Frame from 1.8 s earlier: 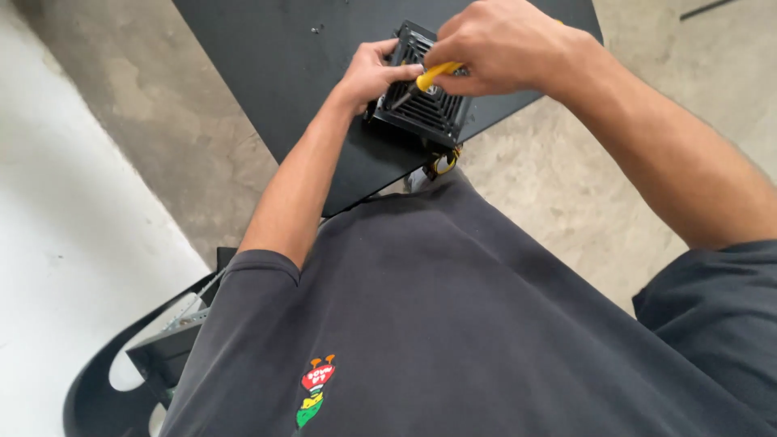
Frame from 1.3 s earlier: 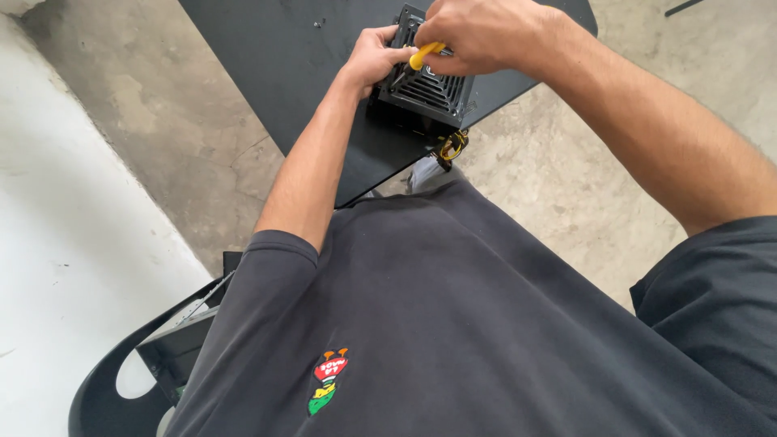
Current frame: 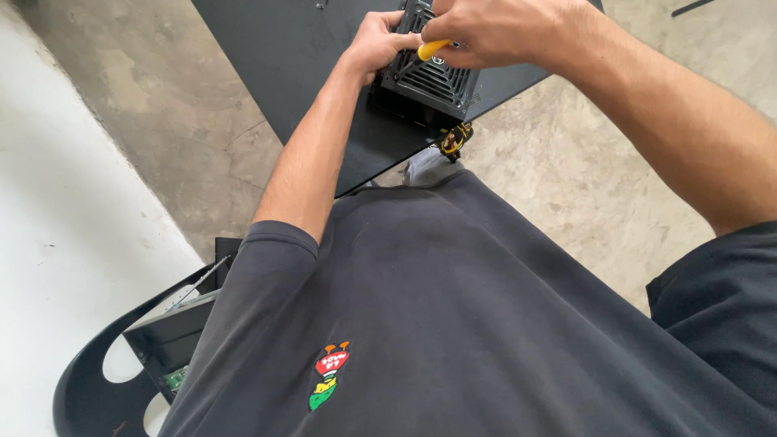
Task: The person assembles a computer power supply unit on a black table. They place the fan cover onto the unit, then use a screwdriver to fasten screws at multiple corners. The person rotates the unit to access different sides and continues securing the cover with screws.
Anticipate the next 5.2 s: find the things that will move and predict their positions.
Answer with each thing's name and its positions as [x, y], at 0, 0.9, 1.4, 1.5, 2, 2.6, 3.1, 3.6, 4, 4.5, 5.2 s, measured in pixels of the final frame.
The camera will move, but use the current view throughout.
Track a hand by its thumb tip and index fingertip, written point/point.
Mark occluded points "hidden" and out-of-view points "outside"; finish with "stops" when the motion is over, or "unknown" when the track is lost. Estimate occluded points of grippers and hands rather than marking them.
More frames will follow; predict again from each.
black power supply unit with fan cover: [430, 68] [421, 74] [423, 90] [416, 103] [417, 100] [416, 102] [429, 81] [420, 101] [430, 87] [432, 78] [436, 83]
yellow-handled screwdriver: [426, 52] [365, 77] hidden hidden hidden hidden [378, 47] hidden hidden hidden hidden
left hand: [428, 42]/[419, 38] [426, 45]/[421, 40] [411, 45]/[416, 42] [413, 43]/[413, 43] [426, 42]/[423, 40] [415, 45]/[418, 43] [422, 47]/[430, 37] [413, 48]/[421, 47] [424, 39]/[412, 42] [421, 43]/[412, 44] [414, 130]/[413, 127]
right hand: [437, 48]/[448, 41] [428, 61]/[445, 62] [415, 57]/[429, 59] [418, 58]/[429, 64] [421, 59]/[453, 55] [421, 59]/[428, 61] [423, 71]/[446, 47] [425, 67]/[436, 75] [415, 55]/[425, 58] [406, 50]/[411, 52] [404, 65]/[396, 64]

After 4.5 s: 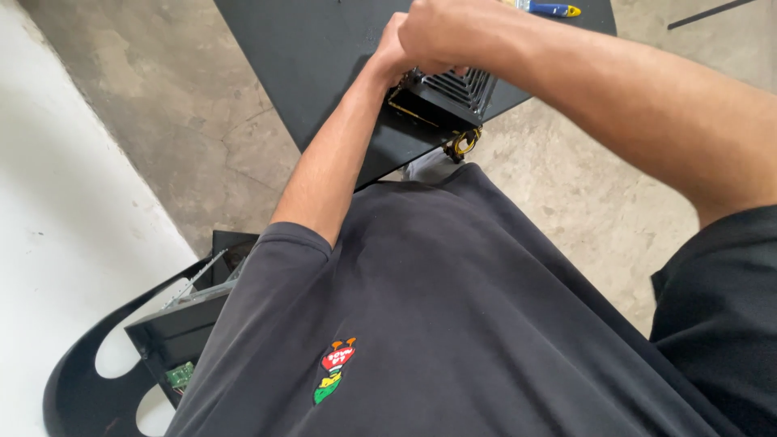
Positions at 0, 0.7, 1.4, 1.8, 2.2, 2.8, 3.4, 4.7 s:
black power supply unit with fan cover: [444, 87] [448, 92] [439, 93] [442, 72] [437, 72] [443, 58] [442, 56] [434, 77]
yellow-handled screwdriver: hidden hidden [434, 68] [516, 5] outside outside stops
left hand: [435, 51]/[427, 52] [423, 138]/[422, 135] [427, 61]/[432, 52] [440, 54]/[439, 41] [432, 56]/[428, 43] [436, 41]/[419, 17] [436, 41]/[421, 17] [428, 55]/[418, 35]
right hand: [420, 58]/[425, 60] [417, 73]/[409, 71] [403, 72]/[419, 69] [471, 8]/[490, 21] outside outside outside [497, 48]/[483, 55]

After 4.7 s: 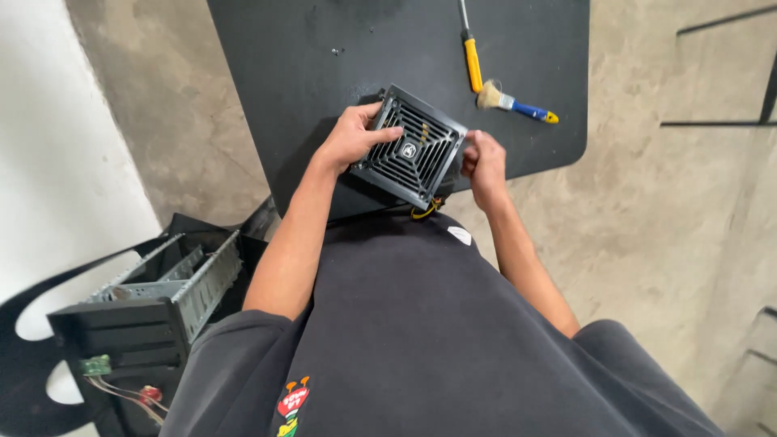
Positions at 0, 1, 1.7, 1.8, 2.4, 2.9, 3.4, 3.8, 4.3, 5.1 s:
black power supply unit with fan cover: [408, 149] [388, 143] [368, 146] [364, 141] [344, 119] [337, 130] [337, 120] [335, 118] [338, 122] [346, 127]
small silver screw: hidden hidden hidden hidden [374, 170] [331, 137] [326, 164] stops
left hand: [406, 131]/[403, 107] [386, 200]/[388, 211] [360, 186]/[365, 182] [356, 185]/[360, 179] [327, 167]/[329, 160] [334, 174]/[336, 169] [334, 175]/[337, 182] [335, 172]/[336, 175] [332, 173]/[338, 179] [332, 170]/[337, 162]
right hand: [474, 135]/[461, 137] [404, 166]/[411, 185] [382, 179]/[385, 186] [387, 184]/[385, 180] [375, 182]/[373, 178] [332, 143]/[328, 144] [321, 166]/[322, 168] [330, 159]/[332, 158] [331, 163]/[329, 164] [465, 57]/[474, 45]

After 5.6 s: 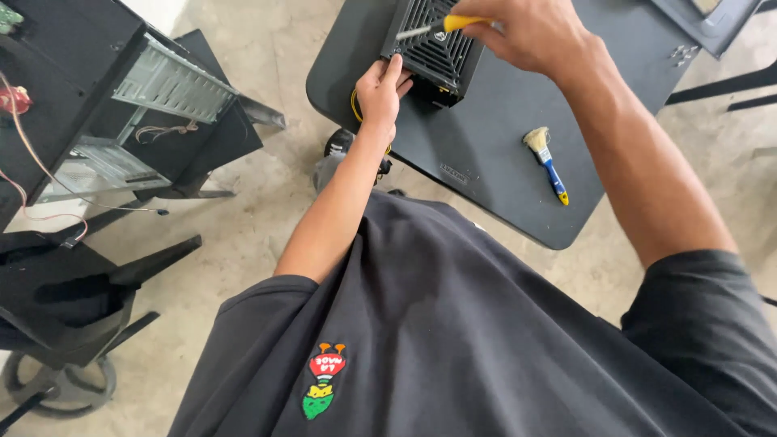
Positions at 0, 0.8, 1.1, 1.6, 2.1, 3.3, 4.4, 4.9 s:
yellow-handled screwdriver: [452, 23] [430, 36] [426, 34] [423, 34] [424, 37] hidden hidden [499, 56]
right hand: [467, 26]/[463, 16] [442, 32]/[450, 22] [439, 27]/[446, 24] [445, 20]/[446, 25] [451, 16]/[451, 27] [426, 47]/[445, 18] [423, 37]/[443, 39] [476, 59]/[488, 76]

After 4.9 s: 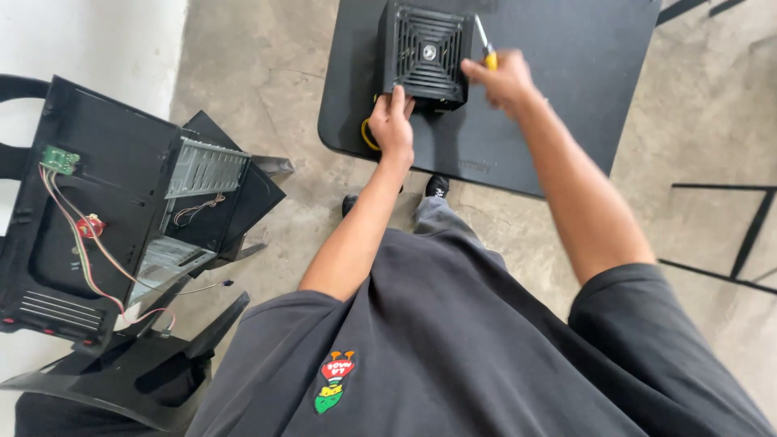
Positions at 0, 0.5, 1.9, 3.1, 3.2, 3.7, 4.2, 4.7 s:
yellow-handled screwdriver: [489, 56] [529, 71] [550, 53] stops
small silver screw: hidden [483, 6] hidden [475, 65] [463, 74] [449, 86] [452, 89] hidden
left hand: [396, 88]/[404, 91] [389, 91]/[386, 88] [438, 97]/[378, 90] [434, 88]/[377, 88] stops
right hand: [463, 60]/[477, 72] [454, 93]/[464, 78] [467, 26]/[465, 21] [474, 70]/[474, 64] [463, 78]/[461, 72] [449, 95]/[446, 85] [453, 95]/[451, 86] [452, 91]/[456, 89]

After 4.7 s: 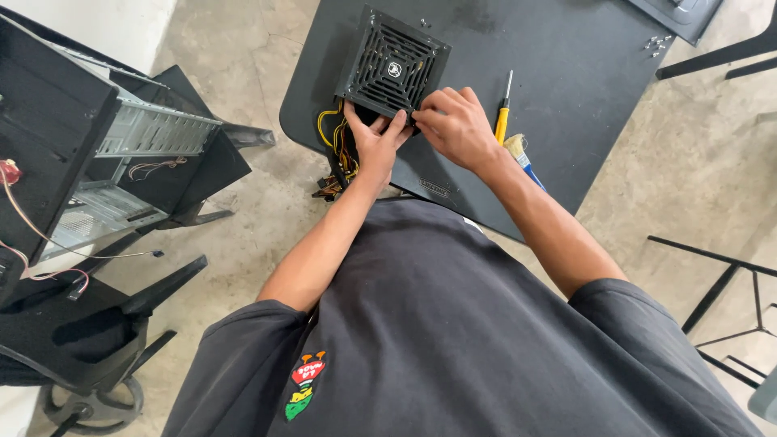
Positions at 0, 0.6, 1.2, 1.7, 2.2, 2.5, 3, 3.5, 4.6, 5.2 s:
yellow-handled screwdriver: [504, 114] [499, 91] [443, 116] [434, 125] [431, 124] [432, 124] [439, 112] [446, 99] hidden [443, 88]
right hand: [415, 118]/[419, 118] [494, 81]/[490, 78] [453, 104]/[437, 109] [452, 107]/[441, 113] [451, 108]/[451, 116] [455, 106]/[455, 116] [424, 109]/[422, 113] [432, 109]/[428, 114] [431, 104]/[430, 103] [426, 121]/[428, 115]

